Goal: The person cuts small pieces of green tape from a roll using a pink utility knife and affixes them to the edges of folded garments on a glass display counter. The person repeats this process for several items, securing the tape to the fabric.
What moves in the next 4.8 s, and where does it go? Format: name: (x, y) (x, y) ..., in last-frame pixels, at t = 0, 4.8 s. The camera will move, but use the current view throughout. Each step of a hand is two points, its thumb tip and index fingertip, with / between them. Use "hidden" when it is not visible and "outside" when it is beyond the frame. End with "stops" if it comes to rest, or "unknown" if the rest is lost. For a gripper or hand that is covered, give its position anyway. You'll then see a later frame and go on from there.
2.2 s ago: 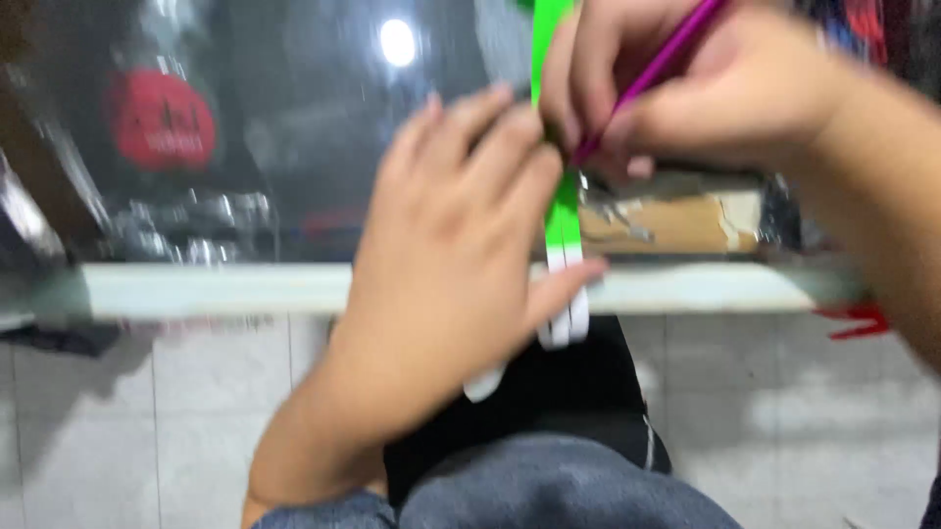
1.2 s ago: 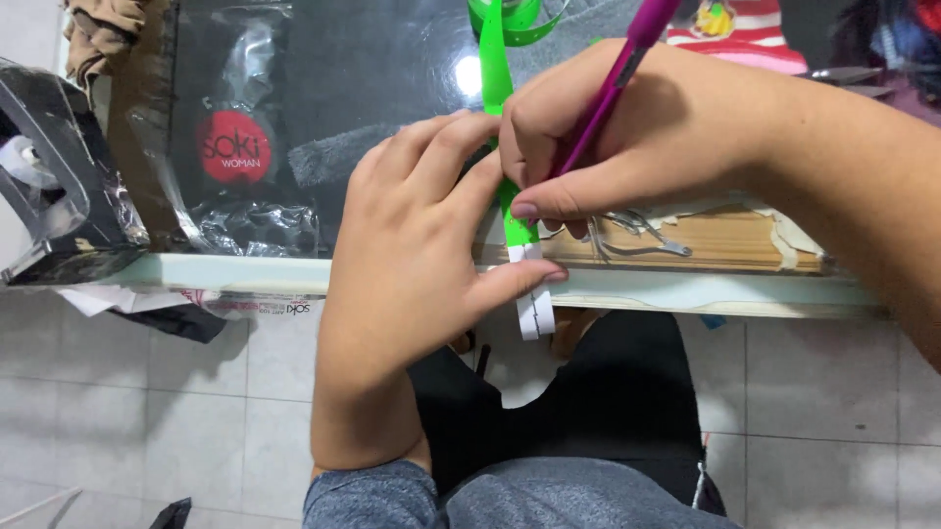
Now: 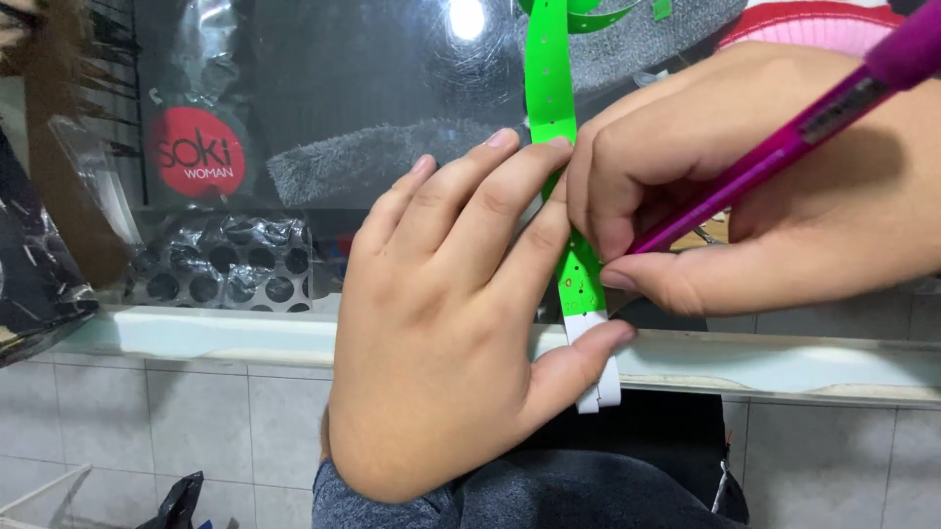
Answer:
left hand: (635, 324)/(567, 197) (644, 356)/(595, 193)

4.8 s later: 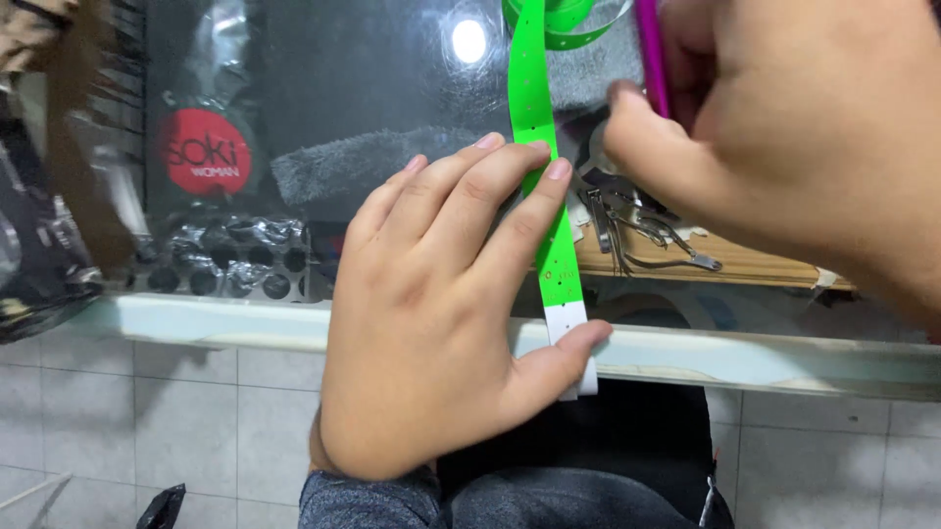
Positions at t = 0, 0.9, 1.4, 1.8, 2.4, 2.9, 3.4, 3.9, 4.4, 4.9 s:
pink pen: (651, 56) outside stops
green label tape roll with trailing strip: (529, 66) (524, 16) (530, 20) (531, 19) (538, 23) (535, 18) (525, 21) (522, 28) (526, 21) outside
small green tape piece: hidden hidden hidden hidden hidden hidden (545, 261) (508, 306) (486, 310) outside
left hand: (611, 325)/(567, 175) (608, 323)/(575, 236) (592, 325)/(561, 233) (579, 309)/(545, 231) (554, 291)/(544, 258) (533, 295)/(524, 290) (528, 289)/(525, 274) (472, 335)/(506, 323) (450, 323)/(473, 320) outside
right hand: (629, 92)/(703, 127) (627, 258)/(660, 229) (605, 283)/(631, 223) (580, 276)/(590, 271) (583, 248)/(585, 251) (592, 247)/(581, 249) (558, 255)/(562, 234) (575, 301)/(545, 283) (583, 273)/(539, 230) (279, 342)/(310, 315)

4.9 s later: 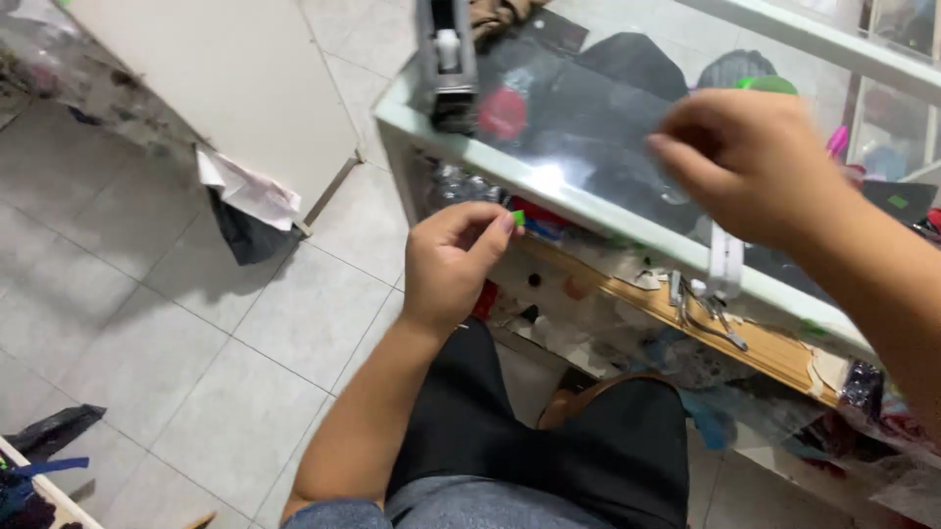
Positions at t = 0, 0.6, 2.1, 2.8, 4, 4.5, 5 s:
small green tape piece: (518, 219) (353, 296) (392, 335) (400, 336) outside outside outside
piece of clear adhesive tape: hidden hidden (457, 91) (455, 141) outside outside outside
left hand: (509, 222)/(519, 225) (340, 303)/(355, 302) (382, 333)/(388, 339) (390, 335)/(398, 338) outside outside outside
right hand: (648, 151)/(649, 156) (444, 68)/(448, 90) (473, 102)/(476, 111) (465, 139)/(464, 152) outside/(604, 521) outside outside

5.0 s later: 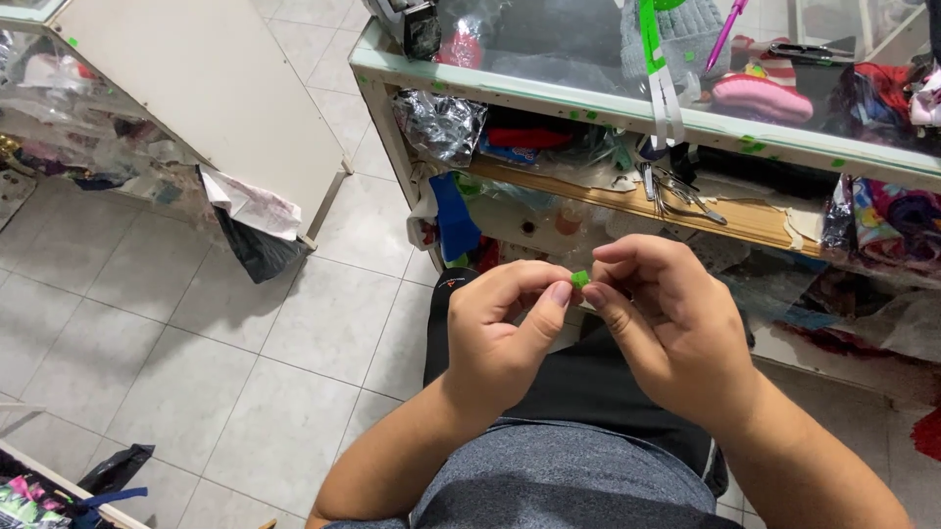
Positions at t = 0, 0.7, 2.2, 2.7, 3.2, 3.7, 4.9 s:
small green tape piece: (579, 278) (583, 279) (580, 280) (582, 279) (724, 251) outside outside
piece of clear adhesive tape: (579, 288) (581, 289) (578, 289) (582, 287) (872, 194) outside outside
left hand: (564, 287)/(575, 285) (569, 288)/(578, 287) (567, 286)/(575, 290) (572, 279)/(574, 283) (719, 254)/(716, 264) outside outside
right hand: (596, 297)/(605, 255) (597, 299)/(606, 257) (595, 299)/(599, 255) (601, 297)/(607, 255) (744, 258)/(726, 270) outside outside

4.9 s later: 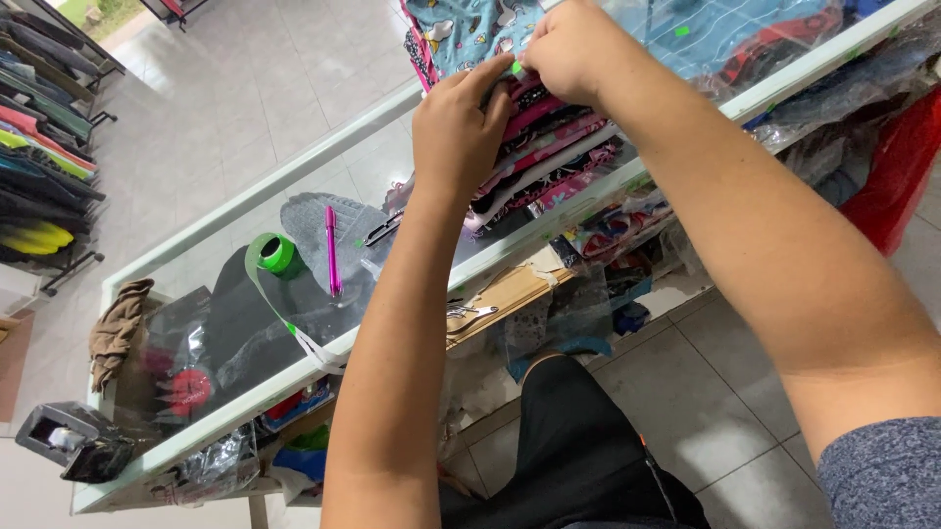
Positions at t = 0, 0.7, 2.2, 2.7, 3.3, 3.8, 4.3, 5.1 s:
left hand: (500, 88)/(508, 56) (503, 89)/(512, 65) (494, 68)/(496, 53) (493, 66)/(500, 67) (494, 67)/(500, 56) (492, 67)/(501, 69) (490, 70)/(497, 72) (494, 106)/(499, 77)
right hand: (525, 53)/(541, 75) (525, 47)/(539, 49) (493, 39)/(517, 64) (490, 24)/(515, 61) (497, 52)/(519, 67) (500, 60)/(507, 53) (507, 67)/(503, 55) (529, 77)/(512, 68)

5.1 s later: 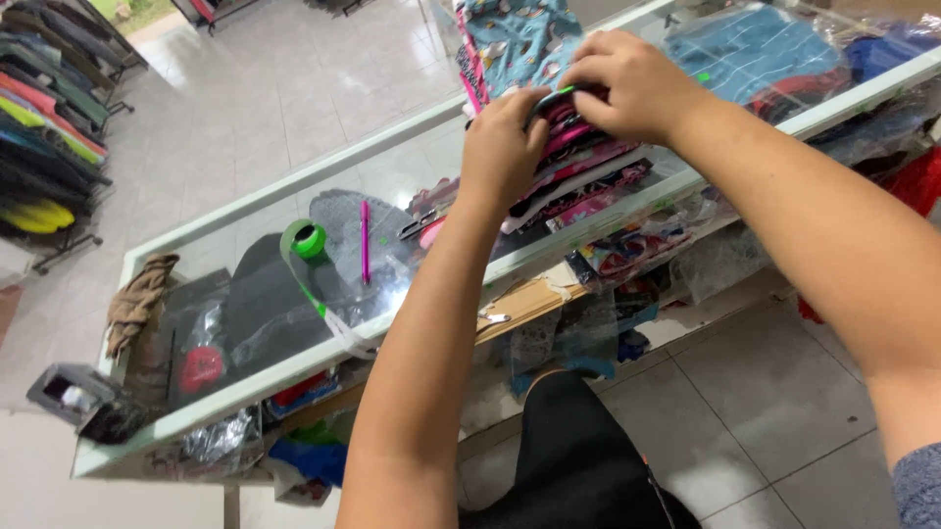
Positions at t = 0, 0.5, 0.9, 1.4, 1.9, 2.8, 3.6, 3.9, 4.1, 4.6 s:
small green tape piece: hidden hidden hidden hidden (291, 320) hidden hidden (123, 524) outside outside
left hand: (543, 116)/(549, 91) (370, 307)/(358, 285) (295, 326)/(285, 314) (292, 332)/(277, 317) (285, 335)/(278, 327) (234, 370)/(236, 367) outside outside/(129, 517) outside/(131, 523) outside
right hand: (577, 93)/(561, 84) (468, 184)/(458, 181) (313, 333)/(330, 304) (309, 323)/(297, 316) (305, 327)/(292, 323) (283, 328)/(294, 315) (185, 458)/(201, 459) (120, 520)/(138, 512) outside (48, 409)/(82, 420)

